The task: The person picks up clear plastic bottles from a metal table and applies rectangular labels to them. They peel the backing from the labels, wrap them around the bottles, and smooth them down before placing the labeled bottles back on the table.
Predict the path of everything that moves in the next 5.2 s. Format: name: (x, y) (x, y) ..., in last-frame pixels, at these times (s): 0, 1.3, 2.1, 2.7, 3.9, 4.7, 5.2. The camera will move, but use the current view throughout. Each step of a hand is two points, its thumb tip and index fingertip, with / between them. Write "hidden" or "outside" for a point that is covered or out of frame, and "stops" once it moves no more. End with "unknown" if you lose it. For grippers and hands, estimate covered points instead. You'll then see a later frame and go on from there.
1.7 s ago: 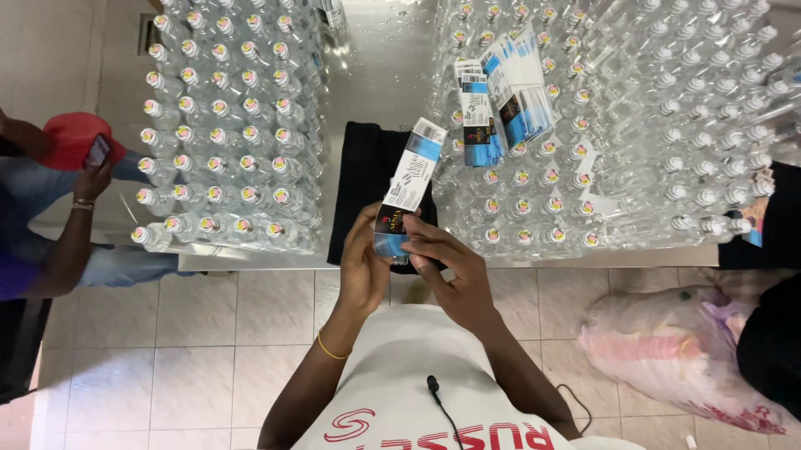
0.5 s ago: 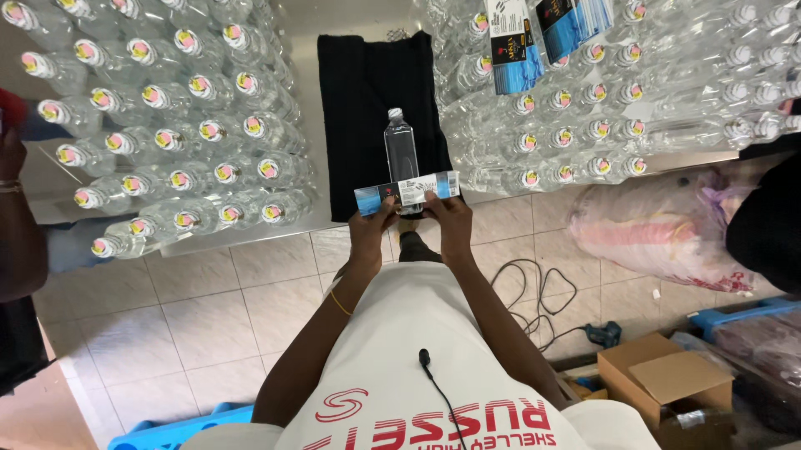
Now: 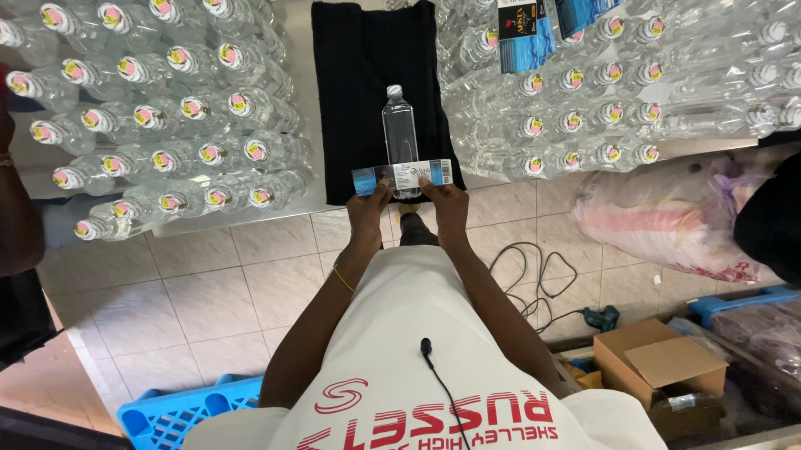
clear plastic bottle: (400, 140) (400, 140) (394, 138) (409, 171) (472, 193) (553, 146) (567, 159)
blue, black and white label: (402, 176) (403, 176) (413, 169) (462, 196) (509, 239) (512, 168) (504, 161)
left hand: (388, 178)/(385, 180) (389, 182)/(380, 175) (378, 183)/(384, 176) (420, 154)/(392, 131) (510, 198)/(492, 154) (510, 253)/(506, 227) (536, 201)/(529, 173)
right hand: (421, 180)/(426, 193) (418, 177)/(419, 187) (416, 184)/(435, 165) (474, 210)/(515, 168) (495, 264)/(481, 212) (540, 180)/(568, 170) (526, 187)/(580, 138)

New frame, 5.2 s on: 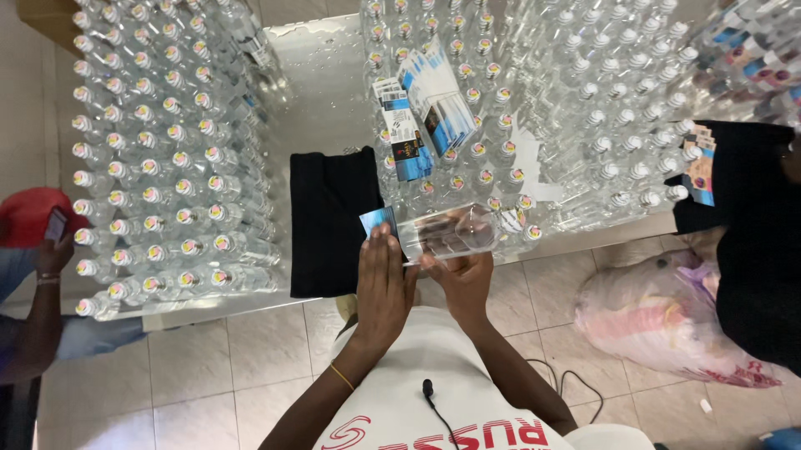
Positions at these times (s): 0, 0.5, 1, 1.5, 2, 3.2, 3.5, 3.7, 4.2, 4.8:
clear plastic bottle: (448, 234) (417, 257) (344, 175) (270, 56) (263, 75) (263, 75) (263, 75) (263, 75) hidden hidden
blue, black and white label: (390, 235) (367, 265) (302, 189) (255, 68) hidden hidden hidden hidden hidden hidden
clear plastic bottle: hidden hidden hidden hidden hidden hidden (392, 196) (379, 201) (345, 239) (339, 228)
blue, black and white label: hidden hidden hidden hidden hidden (335, 179) (307, 252) (305, 261) (291, 269) (282, 252)
left hand: (419, 263)/(394, 236) (377, 270)/(355, 245) (322, 252)/(288, 221) (337, 289)/(341, 274) (347, 285)/(351, 272) (313, 209)/(304, 205) (270, 279)/(260, 273) (267, 284)/(259, 271) (257, 275)/(258, 266) (274, 260)/(275, 252)
right hand: (420, 257)/(457, 219) (386, 292)/(392, 225) (318, 182)/(336, 153) (259, 75)/(269, 52) (258, 95)/(284, 68) (393, 172)/(388, 164) (388, 174)/(385, 167) (381, 193)/(372, 179) (330, 210)/(330, 208) (279, 263)/(274, 240)

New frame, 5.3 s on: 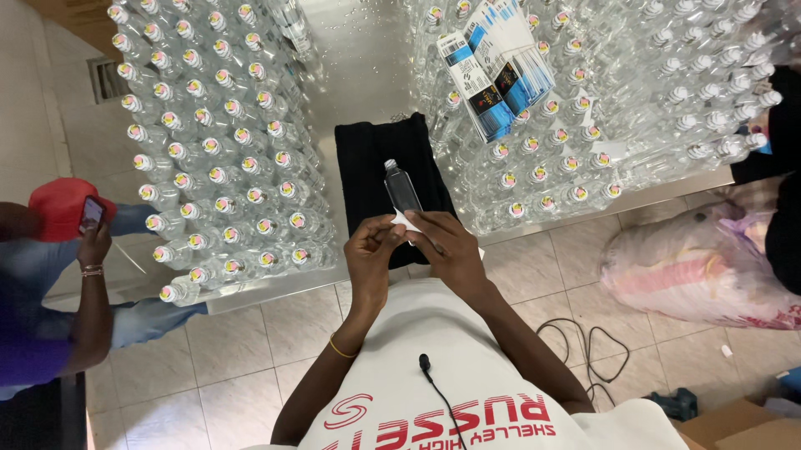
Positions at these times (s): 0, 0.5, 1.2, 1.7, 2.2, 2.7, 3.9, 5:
blue, black and white label: (405, 222) (417, 221) (437, 234) (462, 200) (464, 229) (452, 225) (500, 234) (611, 253)
left hand: (399, 227)/(395, 216) (409, 223)/(413, 217) (422, 216)/(416, 200) (412, 220)/(411, 216) (441, 233)/(437, 221) (449, 227)/(446, 216) (486, 220)/(483, 193) (623, 247)/(628, 237)
right hand: (408, 235)/(408, 215) (421, 235)/(426, 211) (440, 230)/(447, 197) (496, 198)/(545, 179) (443, 240)/(451, 209) (460, 236)/(458, 212) (518, 231)/(517, 228) (601, 254)/(610, 247)

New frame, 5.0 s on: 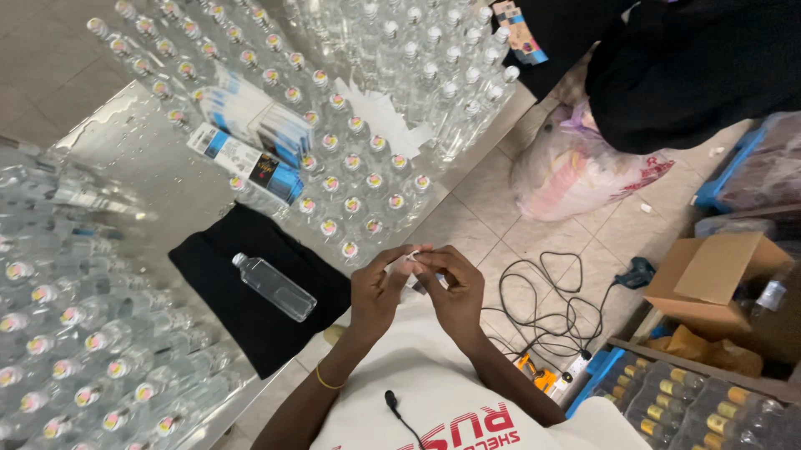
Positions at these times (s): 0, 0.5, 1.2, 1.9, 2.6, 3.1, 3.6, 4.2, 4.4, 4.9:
clear plastic bottle: (275, 286) (275, 286) (275, 286) (275, 286) (275, 286) (275, 286) (275, 286) (275, 286) (275, 286) (262, 298)
blue, black and white label: (414, 265) (505, 185) (482, 215) (260, 339) (279, 310) (290, 306) stops
white label backing strip: hidden (400, 114) (381, 103) hidden hidden hidden hidden hidden hidden hidden
left hand: (413, 259)/(418, 244) (368, 72)/(377, 81) (366, 183)/(386, 206) (255, 335)/(264, 327) (261, 326)/(271, 327) (280, 319)/(286, 319) (280, 320)/(282, 321) (289, 320)/(286, 319) (292, 316)/(288, 316) (260, 332)/(276, 326)
right hand: (411, 267)/(414, 257) (556, 223)/(554, 221) (519, 200)/(514, 206) (321, 342)/(310, 339) (300, 295)/(310, 301) (299, 295)/(314, 299) (294, 297)/(308, 302) (295, 298)/(307, 304) (297, 298)/(309, 301) (284, 313)/(305, 278)

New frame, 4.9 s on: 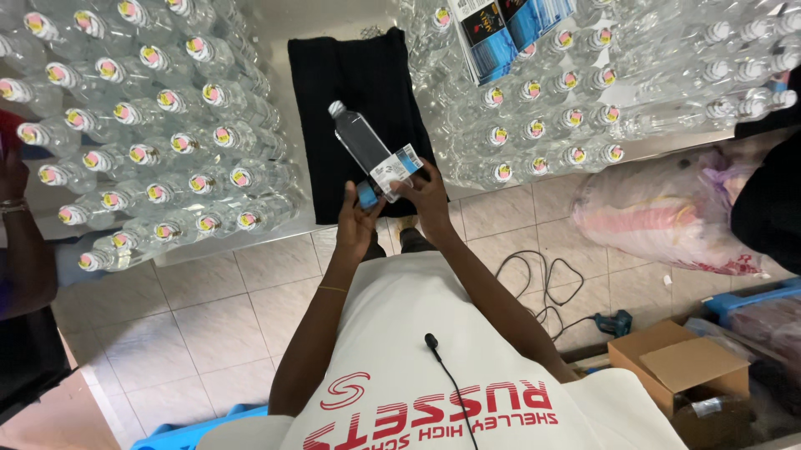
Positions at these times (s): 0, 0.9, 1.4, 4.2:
clear plastic bottle: (368, 149) (382, 182) (416, 138) hidden
blue, black and white label: (390, 174) (418, 205) (399, 194) hidden
left hand: (351, 180)/(364, 183) (399, 173)/(363, 154) (395, 215)/(358, 187) unknown
right hand: (391, 180)/(418, 157) (403, 215)/(419, 168) (401, 189)/(403, 138) (473, 64)/(470, 43)

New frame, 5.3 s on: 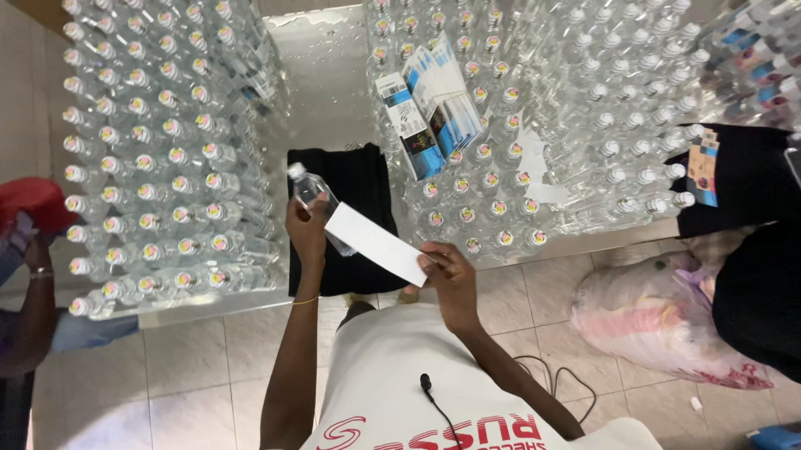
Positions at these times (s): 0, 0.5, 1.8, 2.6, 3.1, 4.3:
clear plastic bottle: (320, 206) (350, 235) (349, 226) stops
blue, black and white label: (377, 244) (354, 252) (107, 266) (204, 238) (266, 244) (699, 302)
left hand: (329, 194)/(308, 190) (342, 215)/(342, 217) (277, 259)/(283, 258) (275, 225)/(272, 234) (314, 238)/(309, 221) (511, 86)/(527, 90)
right hand: (424, 257)/(425, 245) (397, 258)/(396, 245) (281, 272)/(279, 251) (347, 268)/(349, 254) (367, 236)/(369, 227) (673, 361)/(678, 355)

